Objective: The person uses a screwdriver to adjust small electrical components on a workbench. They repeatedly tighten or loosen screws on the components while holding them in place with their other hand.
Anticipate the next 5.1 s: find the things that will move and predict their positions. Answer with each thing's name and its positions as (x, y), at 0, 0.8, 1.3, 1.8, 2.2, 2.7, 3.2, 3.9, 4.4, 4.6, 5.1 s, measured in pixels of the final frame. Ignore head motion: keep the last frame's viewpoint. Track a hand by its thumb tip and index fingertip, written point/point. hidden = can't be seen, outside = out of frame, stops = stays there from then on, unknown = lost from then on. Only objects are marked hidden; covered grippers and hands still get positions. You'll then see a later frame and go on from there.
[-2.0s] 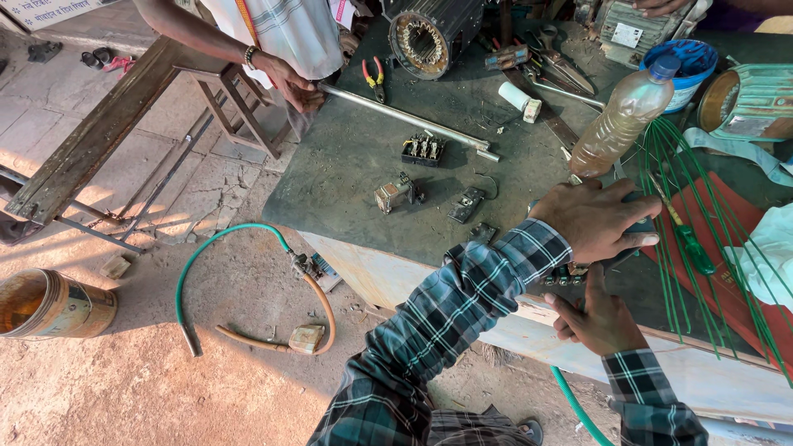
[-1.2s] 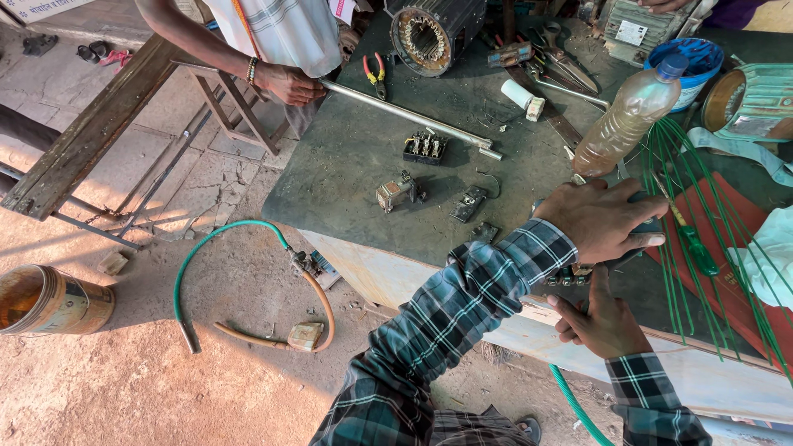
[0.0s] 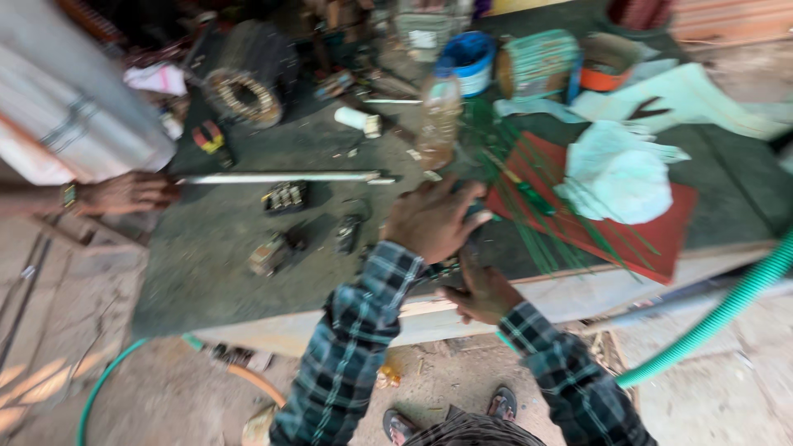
right hand: (442, 297)/(455, 238) (433, 298)/(450, 245) (436, 296)/(450, 239) (443, 301)/(459, 242) (470, 291)/(473, 252) (472, 274)/(473, 256) (461, 270)/(457, 245) (444, 297)/(457, 237) stops

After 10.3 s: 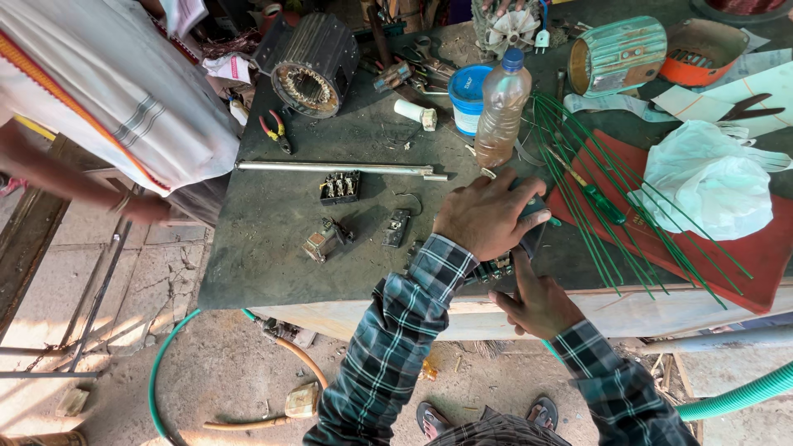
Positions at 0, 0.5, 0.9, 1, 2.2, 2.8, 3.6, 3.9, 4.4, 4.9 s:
right hand: (490, 291)/(510, 236) (489, 292)/(509, 235) (484, 289)/(510, 231) (486, 290)/(511, 231) (484, 291)/(513, 234) (487, 292)/(505, 237) (487, 289)/(507, 254) (483, 289)/(504, 252) (482, 290)/(507, 252) (484, 285)/(506, 236)

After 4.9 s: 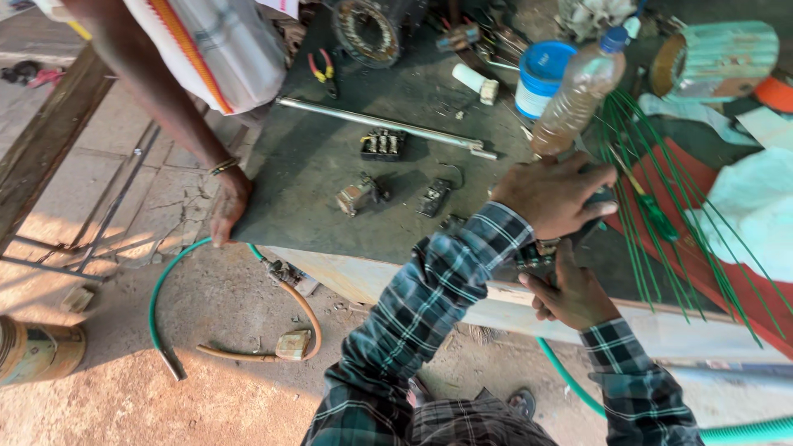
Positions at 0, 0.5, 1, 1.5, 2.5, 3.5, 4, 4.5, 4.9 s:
black electrical switch assembly: (553, 227) (550, 241) (543, 242) (541, 238) (564, 241) (547, 235) (545, 230) (546, 235) (550, 242)
left hand: (610, 217)/(601, 191) (612, 219)/(602, 194) (608, 219)/(598, 195) (611, 220)/(601, 195) (620, 221)/(618, 194) (613, 219)/(606, 193) stops
right hand: (522, 282)/(554, 237) (523, 287)/(555, 232) (525, 288)/(554, 235) (526, 288)/(554, 236) (544, 279)/(549, 253) (515, 294)/(541, 246) stops

